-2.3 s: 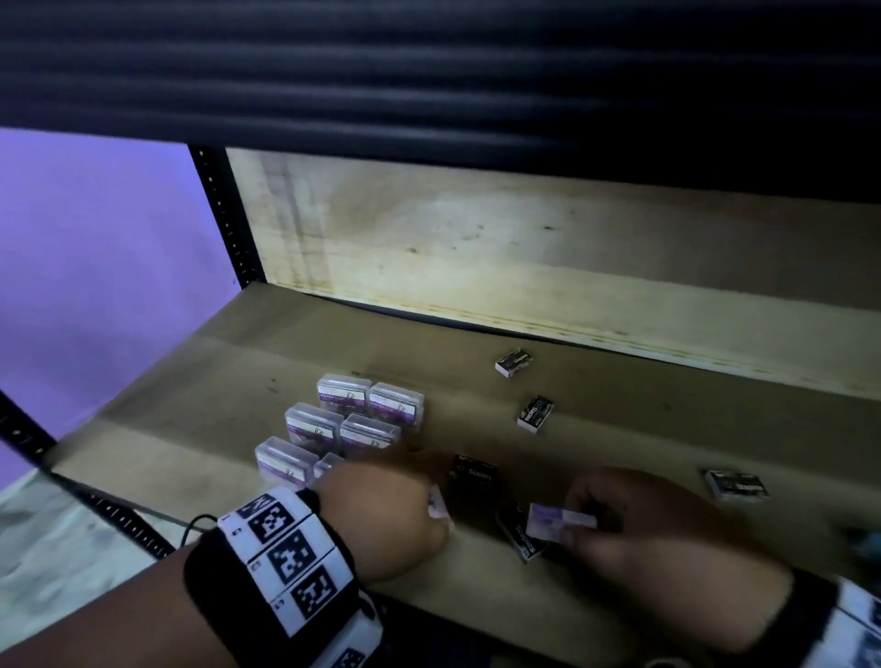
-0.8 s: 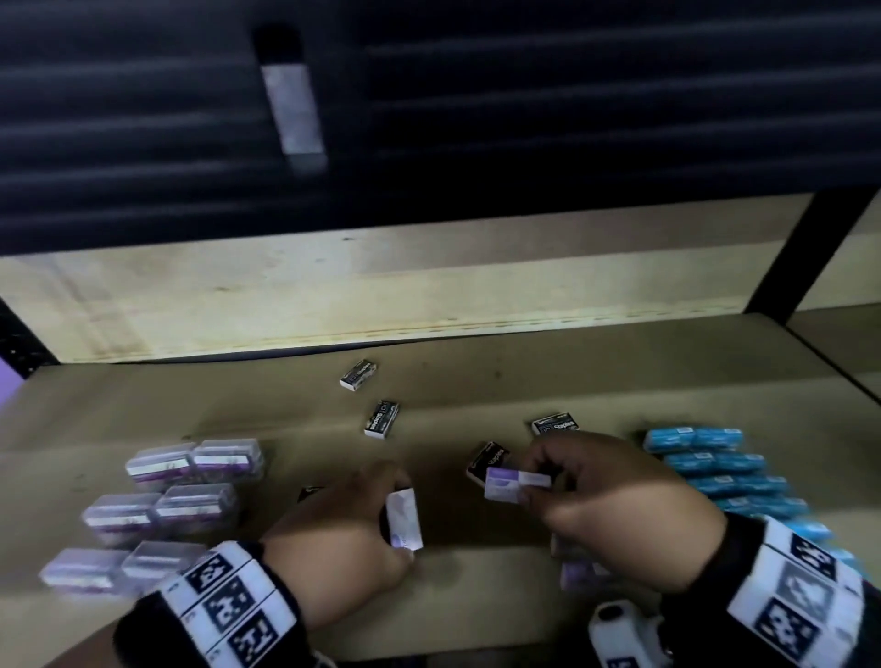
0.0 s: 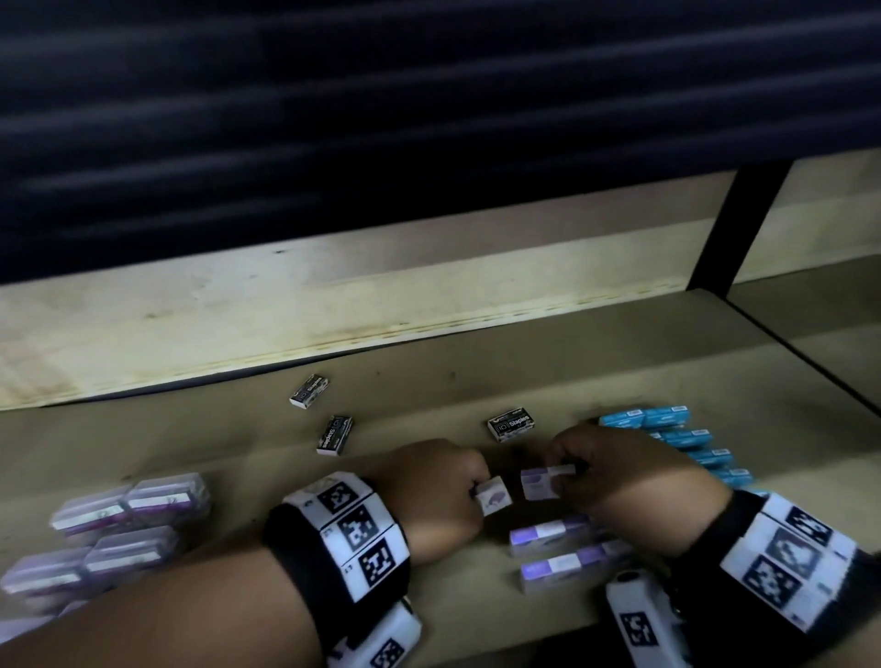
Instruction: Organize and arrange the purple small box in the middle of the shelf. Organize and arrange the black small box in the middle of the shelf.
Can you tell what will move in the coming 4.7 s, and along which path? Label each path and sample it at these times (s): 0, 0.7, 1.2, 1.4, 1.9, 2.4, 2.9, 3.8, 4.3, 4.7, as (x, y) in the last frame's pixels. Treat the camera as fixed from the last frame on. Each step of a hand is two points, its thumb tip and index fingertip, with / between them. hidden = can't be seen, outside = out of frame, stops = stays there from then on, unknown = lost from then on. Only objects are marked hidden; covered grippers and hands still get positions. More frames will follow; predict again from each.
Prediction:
small purple and white box: (491, 496) (530, 500) (513, 508) stops
small purple and white box: (546, 481) (568, 486) (565, 495) stops
small black staples box: (329, 563) (329, 563) (329, 563) (329, 563) (329, 563) (329, 563) (332, 568) (336, 588) (333, 599) (336, 601)
small black staples box: (509, 423) (509, 423) (509, 423) (509, 423) (509, 423) (519, 437) (383, 527) (389, 587) stops
left hand: (479, 500)/(472, 498) (504, 506)/(499, 503) (464, 514)/(466, 490) (413, 532)/(433, 497) (347, 557)/(349, 505) (300, 573)/(297, 537) (323, 577)/(323, 532) (304, 598)/(332, 539) (313, 606)/(328, 569) (321, 613)/(329, 579)
right hand: (558, 485)/(548, 471) (572, 491)/(551, 470) (567, 450)/(554, 435) (550, 429)/(538, 414) (514, 445)/(511, 427) (526, 441)/(533, 429) (374, 538)/(386, 503) (391, 591)/(382, 556) (384, 598)/(376, 560) (383, 592)/(376, 556)

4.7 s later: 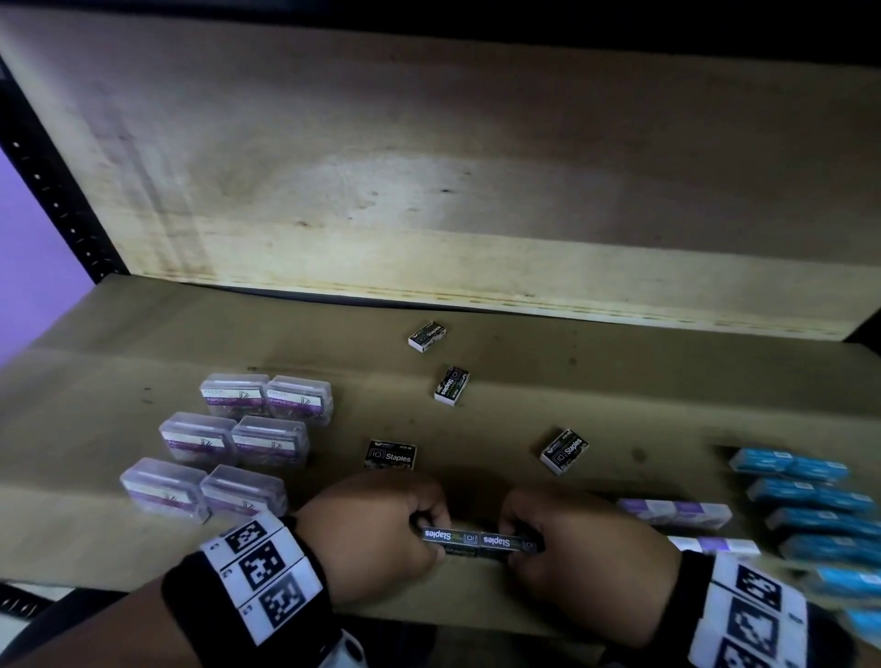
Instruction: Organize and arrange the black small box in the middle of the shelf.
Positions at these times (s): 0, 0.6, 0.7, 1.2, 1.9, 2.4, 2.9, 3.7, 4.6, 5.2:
small black staples box: (391, 455) (391, 455) (391, 455) (397, 462) (395, 461) (396, 462) (397, 463) (412, 471) (437, 508) (442, 507)
small black staples box: (563, 450) (563, 450) (563, 450) (564, 451) (537, 466) (525, 492) (519, 497) (515, 503) (506, 507) (498, 506)
left hand: (443, 548)/(451, 519) (450, 556)/(450, 509) (452, 544)/(447, 499) (416, 482)/(414, 444) (409, 486)/(400, 425) (408, 487)/(403, 423) (407, 486)/(404, 425) (404, 479)/(412, 453) (427, 512)/(444, 491) (439, 510)/(460, 477)
right hand: (511, 549)/(503, 512) (507, 553)/(498, 491) (522, 528)/(511, 472) (558, 485)/(555, 434) (537, 498)/(536, 462) (509, 511)/(525, 478) (511, 520)/(523, 473) (511, 512)/(513, 482) (512, 523)/(498, 491) (504, 523)/(493, 502)

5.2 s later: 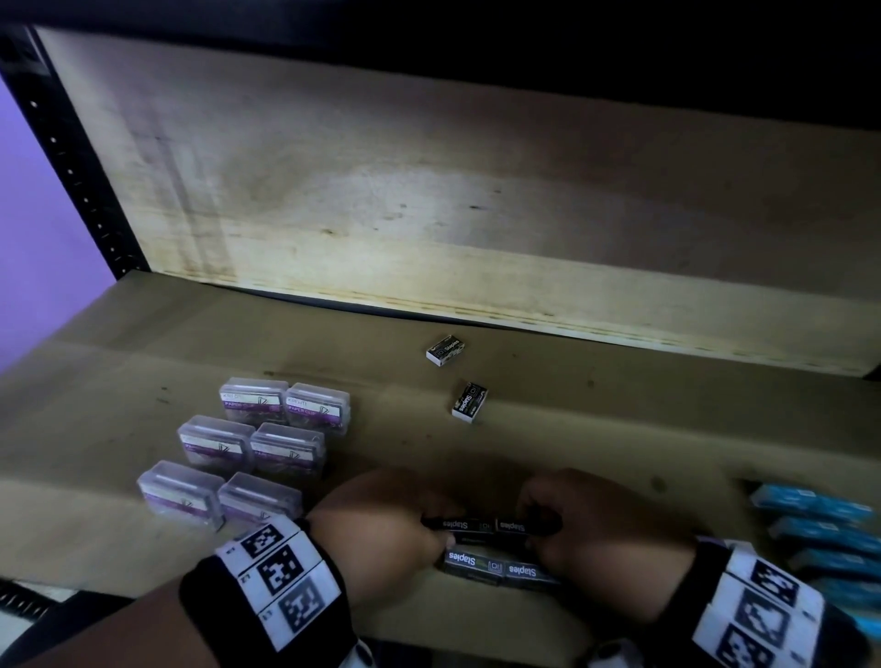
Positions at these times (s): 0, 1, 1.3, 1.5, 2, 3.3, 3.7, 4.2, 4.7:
small black staples box: (469, 401) (469, 401) (469, 401) (469, 401) (469, 406) (580, 537) (572, 556) stops
left hand: (459, 532)/(480, 497) (427, 524)/(466, 482) (421, 500)/(451, 471) (427, 500)/(453, 461) (430, 500)/(450, 472) (444, 481)/(460, 465) (454, 396)/(454, 378) (450, 355)/(429, 354) (452, 344)/(423, 351)
right hand: (525, 548)/(514, 527) (519, 497)/(514, 464) (512, 459)/(510, 425) (497, 440)/(495, 403) (469, 412)/(458, 399) (569, 547)/(543, 509) (574, 558)/(563, 518) (579, 553)/(569, 512) (581, 551)/(571, 513)

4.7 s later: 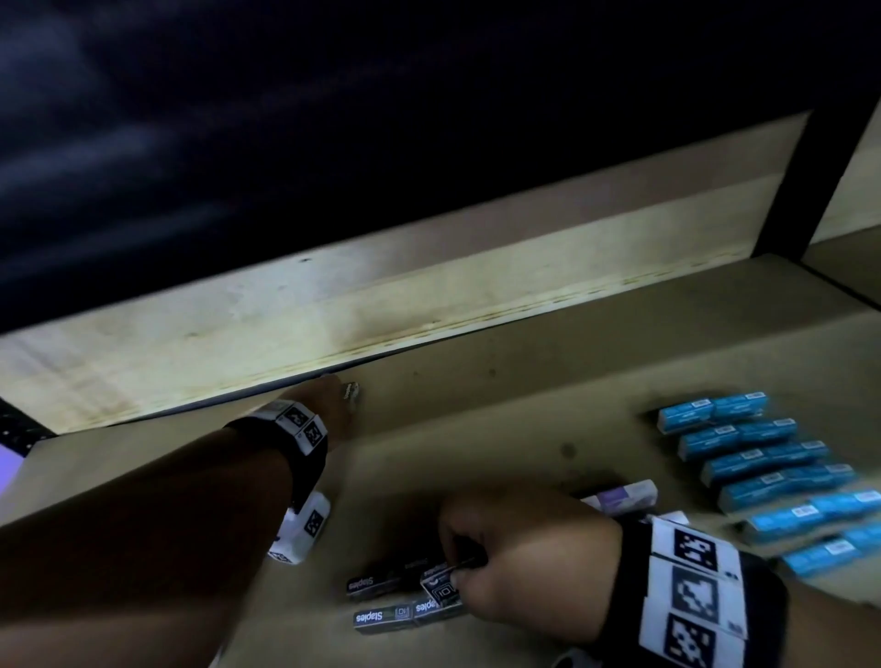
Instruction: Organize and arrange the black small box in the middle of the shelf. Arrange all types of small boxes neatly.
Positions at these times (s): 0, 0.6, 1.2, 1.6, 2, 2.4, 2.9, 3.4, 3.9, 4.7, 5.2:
small black staples box: (445, 583) (441, 573) (438, 549) (420, 524) (426, 510) (425, 525) (417, 524) (405, 530) (368, 542) hidden hidden
small black staples box: (350, 394) (349, 427) (346, 499) (355, 526) (363, 545) (367, 553) (372, 550) (372, 547) hidden hidden hidden
group of clear plastic boxes with purple labels: (153, 582) (153, 582) (153, 582) (153, 582) (153, 582) (153, 582) (153, 582) (153, 582) (153, 582) (153, 582) (176, 584)
left hand: (355, 388)/(329, 406) (345, 428)/(330, 447) (345, 497)/(351, 486) (341, 525)/(353, 510) (348, 548)/(364, 529) (349, 560)/(368, 531) (362, 560)/(378, 534) (366, 555)/(377, 534) (310, 537)/(326, 512) (90, 531)/(106, 498) (125, 528)/(148, 503)
right hand: (451, 572)/(436, 537) (449, 570)/(439, 532) (451, 550)/(435, 519) (439, 531)/(388, 513) (437, 517)/(410, 485) (441, 516)/(420, 502) (437, 523)/(415, 506) (416, 534)/(398, 508) (364, 533)/(350, 491) (215, 517)/(218, 498) (212, 502)/(232, 507)

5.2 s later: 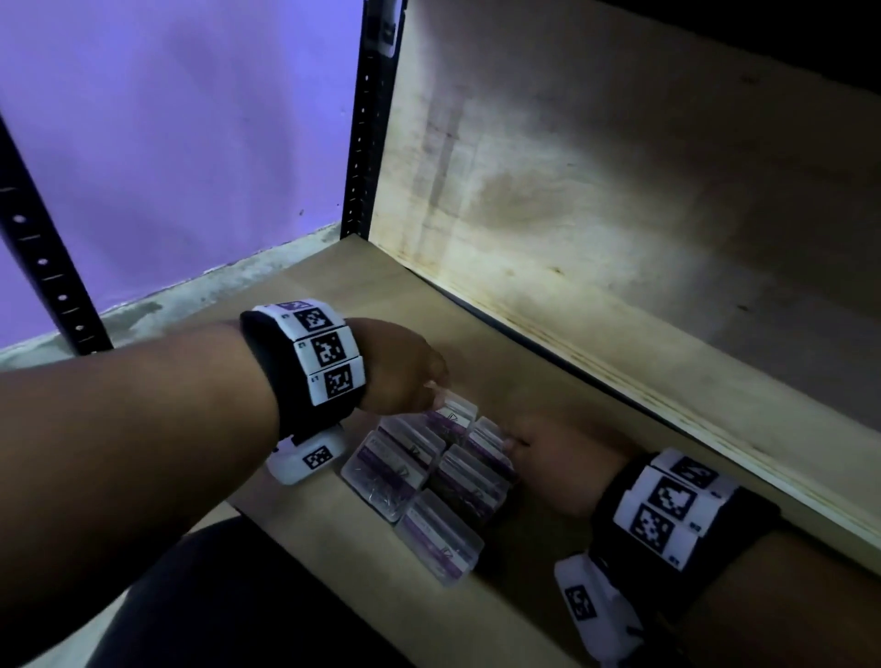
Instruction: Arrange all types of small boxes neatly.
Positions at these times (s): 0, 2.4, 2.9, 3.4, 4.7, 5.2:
group of clear plastic boxes with purple labels: (435, 471) (430, 472) (446, 425) (450, 421) (474, 433) (474, 433)
left hand: (444, 395)/(447, 380) (377, 483)/(420, 426) unknown
right hand: (508, 436)/(507, 451) (432, 541)/(453, 456) (461, 482)/(468, 438) (457, 473)/(481, 401) outside outside

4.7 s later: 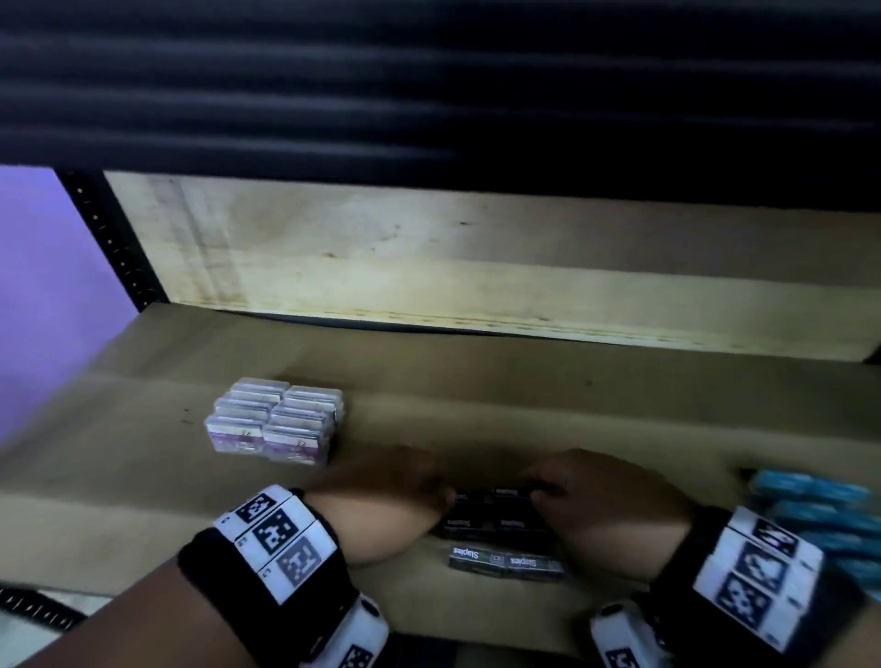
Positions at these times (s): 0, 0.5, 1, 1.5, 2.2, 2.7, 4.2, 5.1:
small black staples box: (478, 559) (478, 559) (478, 559) (477, 566) (472, 566) (470, 566) (443, 554) (397, 498)
small black staples box: (534, 567) (534, 567) (534, 567) (530, 566) (519, 566) (519, 566) (489, 562) (423, 502)
small black staples box: (469, 525) (469, 525) (469, 525) (473, 549) (473, 549) (469, 551) (440, 538) (400, 483)
small black staples box: (522, 528) (522, 528) (522, 528) (526, 548) (518, 549) (520, 550) (492, 547) (426, 485)
small black staples box: (513, 494) (514, 497) (513, 514) (520, 534) (515, 535) (516, 535) (491, 532) (427, 471)
small black staples box: (471, 496) (475, 500) (473, 514) (474, 535) (475, 535) (472, 536) (446, 526) (403, 468)
left hand: (453, 494)/(436, 504) (458, 499)/(463, 529) (454, 506)/(462, 531) (483, 581)/(472, 514) (478, 565)/(494, 504) (476, 569)/(478, 520) (446, 554)/(449, 506) unknown
right hand: (528, 490)/(518, 488) (540, 495)/(532, 508) (542, 510)/(525, 520) (525, 589)/(515, 535) (517, 568)/(500, 535) (525, 573)/(504, 527) (481, 571)/(478, 519) (424, 487)/(410, 468)

